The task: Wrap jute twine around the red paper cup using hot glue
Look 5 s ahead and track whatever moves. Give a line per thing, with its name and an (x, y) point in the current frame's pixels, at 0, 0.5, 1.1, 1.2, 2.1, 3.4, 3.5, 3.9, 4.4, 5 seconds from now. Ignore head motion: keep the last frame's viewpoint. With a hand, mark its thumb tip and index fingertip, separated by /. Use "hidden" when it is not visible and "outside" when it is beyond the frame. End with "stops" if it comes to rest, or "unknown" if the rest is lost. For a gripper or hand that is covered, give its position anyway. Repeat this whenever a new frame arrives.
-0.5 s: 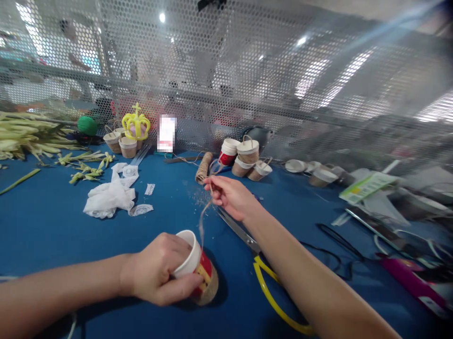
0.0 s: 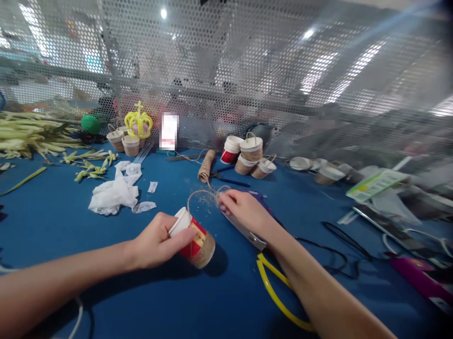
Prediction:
red paper cup partly wrapped in twine: (193, 239) (196, 246) (191, 235) (192, 236) (193, 241) (193, 241) (192, 241) (186, 216) (185, 211) (185, 211)
jute twine strand: (214, 195) (202, 208) (218, 213) (219, 213) (214, 214) (208, 211) (207, 211) (210, 205) (207, 200) (208, 199)
left hand: (195, 230)/(180, 249) (198, 246)/(182, 262) (197, 217)/(192, 232) (197, 220)/(192, 234) (194, 235)/(184, 252) (191, 240)/(175, 257) (192, 235)/(182, 256) (186, 200)/(190, 210) (187, 203)/(193, 201) (186, 204)/(191, 203)
right hand: (223, 193)/(219, 202) (191, 212)/(186, 234) (225, 196)/(222, 203) (223, 196)/(221, 203) (215, 202)/(213, 212) (201, 215)/(202, 225) (200, 216)/(201, 225) (204, 209)/(203, 222) (198, 217)/(200, 212) (198, 219)/(201, 216)

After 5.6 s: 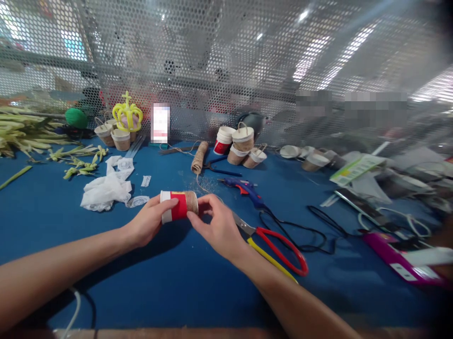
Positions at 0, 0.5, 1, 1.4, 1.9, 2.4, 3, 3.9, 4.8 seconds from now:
red paper cup partly wrapped in twine: (179, 205) (182, 205) (173, 212) (175, 219) (183, 242) (182, 243) (182, 246) (182, 244) (179, 215)
blue hot glue gun: (246, 189) (246, 189) (246, 189) (246, 189) (246, 189) (246, 189) (246, 189) (246, 189) (258, 172)
jute twine strand: (201, 191) (201, 195) (195, 200) (196, 202) (186, 208) (183, 209) (179, 208) (182, 204) (199, 198)
left hand: (181, 197)/(186, 197) (185, 211)/(191, 209) (181, 194)/(182, 206) (185, 204)/(176, 216) (191, 224)/(174, 236) (190, 220)/(175, 236) (191, 226)/(175, 239) (192, 228)/(176, 238) (183, 206)/(172, 220)
right hand: (191, 212)/(194, 208) (199, 202)/(204, 209) (186, 227)/(190, 231) (200, 202)/(198, 211) (190, 213)/(177, 210) (187, 217)/(174, 210) (186, 216)/(172, 213) (185, 217)/(176, 213) (247, 186)/(250, 187)

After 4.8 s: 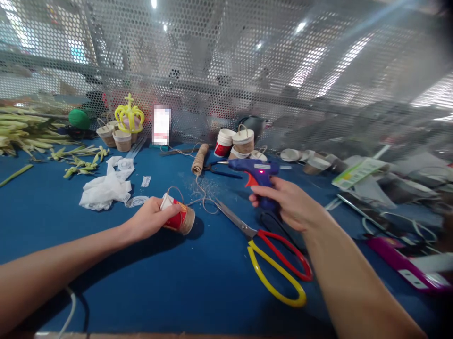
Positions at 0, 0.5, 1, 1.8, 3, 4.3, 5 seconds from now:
blue hot glue gun: (258, 173) (231, 220) (228, 225) hidden (232, 224) hidden (233, 225)
left hand: (182, 206)/(170, 221) (181, 204)/(172, 219) (179, 204)/(179, 217) (181, 205)/(180, 219) (182, 210)/(172, 228) (182, 207)/(183, 222) (180, 212)/(168, 229)
right hand: (247, 187)/(250, 189) (217, 232)/(223, 239) (219, 236)/(222, 241) unknown

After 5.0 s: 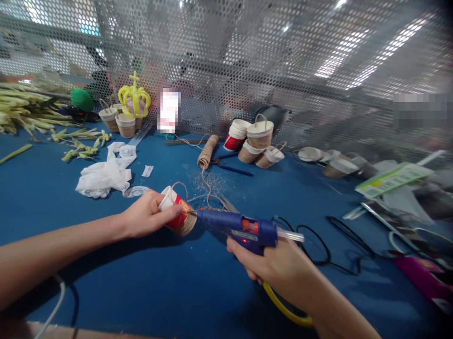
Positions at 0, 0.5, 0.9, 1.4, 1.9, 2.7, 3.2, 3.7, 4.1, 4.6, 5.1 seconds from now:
red paper cup partly wrapped in twine: (178, 212) (178, 212) (178, 212) (178, 212) (177, 213) (175, 206) (176, 208) (176, 213) (183, 221) (183, 227) (181, 225)
blue hot glue gun: (243, 230) (241, 225) (243, 229) (243, 229) (242, 226) (274, 184) (257, 188) (260, 192) stops
jute twine strand: (204, 196) (204, 196) (204, 196) (204, 196) (204, 196) (204, 196) (204, 196) (180, 191) (189, 193) (193, 195) (206, 199)
left hand: (182, 208)/(166, 224) (182, 209)/(164, 223) (182, 209)/(165, 223) (183, 207)/(169, 224) (182, 209)/(165, 222) (179, 198)/(169, 212) (180, 201)/(170, 216) (182, 221)/(175, 232) (185, 217)/(165, 234) (186, 226)/(167, 240) (187, 212)/(173, 227)
right hand: (228, 237)/(235, 248) (228, 237)/(235, 249) (227, 239)/(239, 251) (226, 240)/(234, 249) (229, 238)/(237, 252) (257, 195)/(262, 203) (251, 182)/(258, 194) (175, 193)/(174, 195) (197, 190)/(188, 201) (191, 199)/(192, 199) (208, 191)/(208, 193)

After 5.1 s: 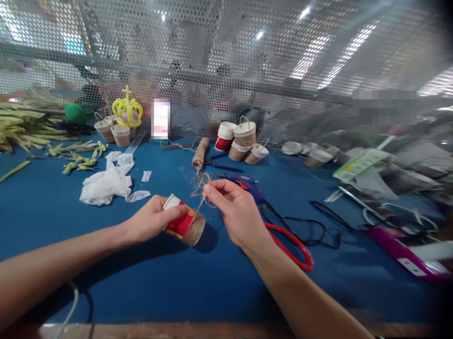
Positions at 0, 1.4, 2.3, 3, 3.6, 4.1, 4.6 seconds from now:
red paper cup partly wrapped in twine: (184, 220) (184, 220) (182, 204) (184, 201) (181, 212) (182, 209) (184, 219)
jute twine strand: (203, 194) (199, 197) (202, 189) (201, 191) (195, 197) (195, 195) (190, 203)
left hand: (188, 208)/(177, 223) (184, 216)/(166, 234) (180, 212)/(176, 226) (188, 209)/(190, 214) (188, 207)/(184, 214) (188, 210)/(187, 211) (194, 218)/(189, 224)
right hand: (205, 187)/(205, 189) (198, 194)/(198, 198) (206, 184)/(197, 195) (198, 193)/(203, 203) (194, 194)/(189, 200) (194, 197)/(192, 199) (187, 207)/(187, 207)

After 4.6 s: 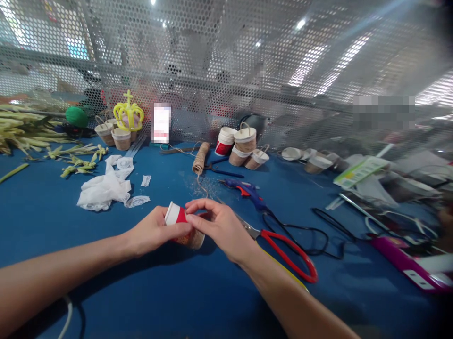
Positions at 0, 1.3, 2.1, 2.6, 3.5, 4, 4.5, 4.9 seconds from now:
red paper cup partly wrapped in twine: (184, 227) (179, 219) stops
blue hot glue gun: (248, 191) (250, 186) (243, 220) (236, 226) (235, 230) (235, 229) (234, 232) (234, 234)
jute twine strand: (190, 210) (204, 203) stops
left hand: (194, 226)/(189, 232) (187, 210)/(183, 219) (183, 208)/(182, 218) (186, 208)/(187, 218) (186, 209)/(188, 218) stops
right hand: (187, 215)/(187, 214) (249, 194)/(251, 193) (226, 232)/(231, 239) (223, 236)/(220, 232) (226, 234)/(222, 243) (225, 235)/(222, 245) (225, 236)/(220, 245) (224, 236)/(223, 248)

